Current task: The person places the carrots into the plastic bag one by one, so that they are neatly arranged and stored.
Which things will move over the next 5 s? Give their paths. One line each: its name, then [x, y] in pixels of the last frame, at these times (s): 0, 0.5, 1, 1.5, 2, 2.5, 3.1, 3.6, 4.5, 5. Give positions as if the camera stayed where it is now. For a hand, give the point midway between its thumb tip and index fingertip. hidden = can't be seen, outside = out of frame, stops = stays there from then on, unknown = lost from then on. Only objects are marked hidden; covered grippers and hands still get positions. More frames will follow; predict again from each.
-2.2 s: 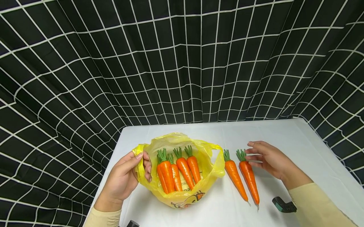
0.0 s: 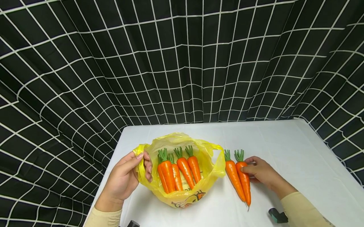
orange carrot with green top: [245, 180] [246, 179] [246, 177] [247, 174] [247, 169] [246, 165] [244, 161] [242, 160] [233, 157] [226, 156]
right hand: [246, 166] [247, 165] [248, 163] [250, 159] [250, 154] [250, 150] [248, 146] [246, 144] [237, 140] [229, 140]

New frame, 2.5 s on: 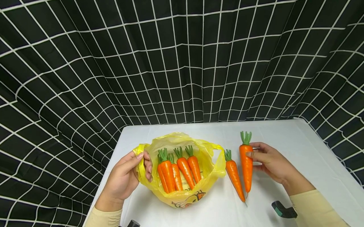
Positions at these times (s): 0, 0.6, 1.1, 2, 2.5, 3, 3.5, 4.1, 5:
orange carrot with green top: [247, 165] [245, 162] [242, 160] [234, 157] [227, 156] [219, 156] [213, 155] [204, 153] [193, 153]
right hand: [250, 150] [248, 146] [246, 144] [237, 140] [230, 140] [223, 139] [217, 137] [207, 135] [198, 134]

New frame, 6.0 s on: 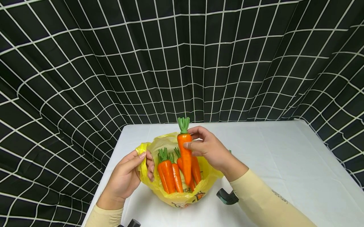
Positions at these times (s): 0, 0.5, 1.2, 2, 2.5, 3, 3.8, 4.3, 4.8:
orange carrot with green top: [185, 156] [182, 158] [179, 161] [173, 165] [175, 167] [177, 168] [178, 169] [180, 176] [180, 176]
right hand: [189, 139] [184, 141] [179, 145] [172, 149] [174, 151] [176, 153] [178, 155] stops

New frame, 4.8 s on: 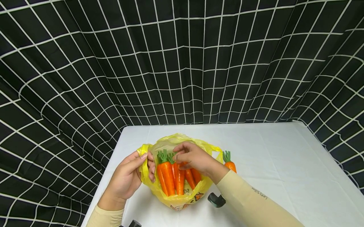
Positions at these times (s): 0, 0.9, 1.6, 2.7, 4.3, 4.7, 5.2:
orange carrot with green top: [231, 167] [231, 167] [231, 167] [231, 167] [231, 167] [231, 167] [231, 179]
right hand: [178, 155] [182, 148] [191, 140] [214, 139] [242, 156] [239, 160] [232, 164]

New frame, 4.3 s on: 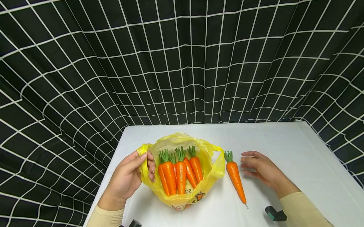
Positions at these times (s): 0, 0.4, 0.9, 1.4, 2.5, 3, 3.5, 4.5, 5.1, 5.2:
orange carrot with green top: [235, 179] [235, 179] [233, 180] [233, 181] [237, 176] [240, 173] [241, 168] [240, 160] [238, 157] [238, 157]
right hand: [245, 157] [241, 160] [234, 164] [233, 166] [239, 161] [242, 157] [244, 152] [245, 142] [243, 138] [243, 138]

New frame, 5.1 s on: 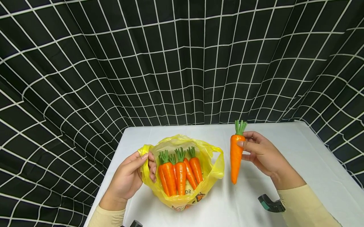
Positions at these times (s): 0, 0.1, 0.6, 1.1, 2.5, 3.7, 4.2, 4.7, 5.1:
orange carrot with green top: [236, 156] [235, 156] [229, 155] [223, 152] [197, 159] [181, 166] [177, 163] [174, 167] [173, 170]
right hand: [242, 138] [241, 138] [236, 137] [230, 133] [204, 141] [187, 147] [182, 145] [178, 149] [176, 153]

